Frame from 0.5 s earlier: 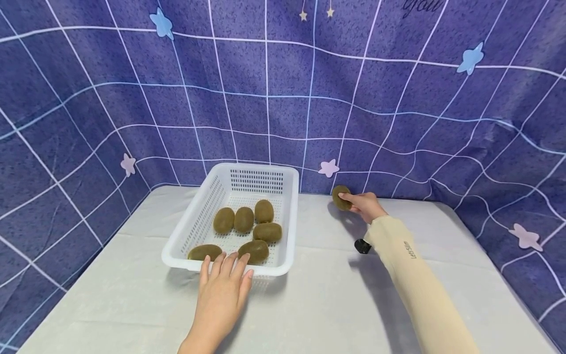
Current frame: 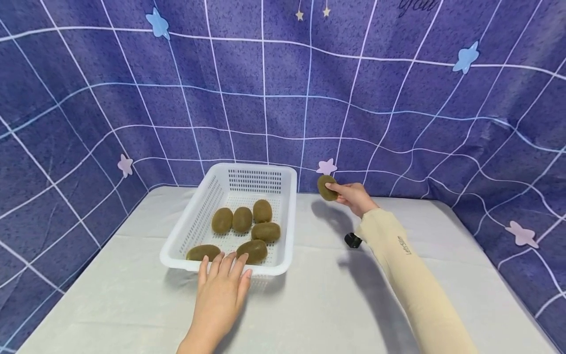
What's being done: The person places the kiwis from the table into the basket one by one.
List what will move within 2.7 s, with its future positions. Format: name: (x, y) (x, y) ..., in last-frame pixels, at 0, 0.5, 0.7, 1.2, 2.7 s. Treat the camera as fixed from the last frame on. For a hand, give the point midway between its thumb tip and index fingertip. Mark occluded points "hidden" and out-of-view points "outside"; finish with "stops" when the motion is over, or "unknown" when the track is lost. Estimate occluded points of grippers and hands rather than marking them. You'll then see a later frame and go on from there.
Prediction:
brown kiwi: (327, 188) (315, 178) (309, 174) (288, 165) hidden
right hand: (323, 188) (311, 178) (304, 173) (284, 165) unknown

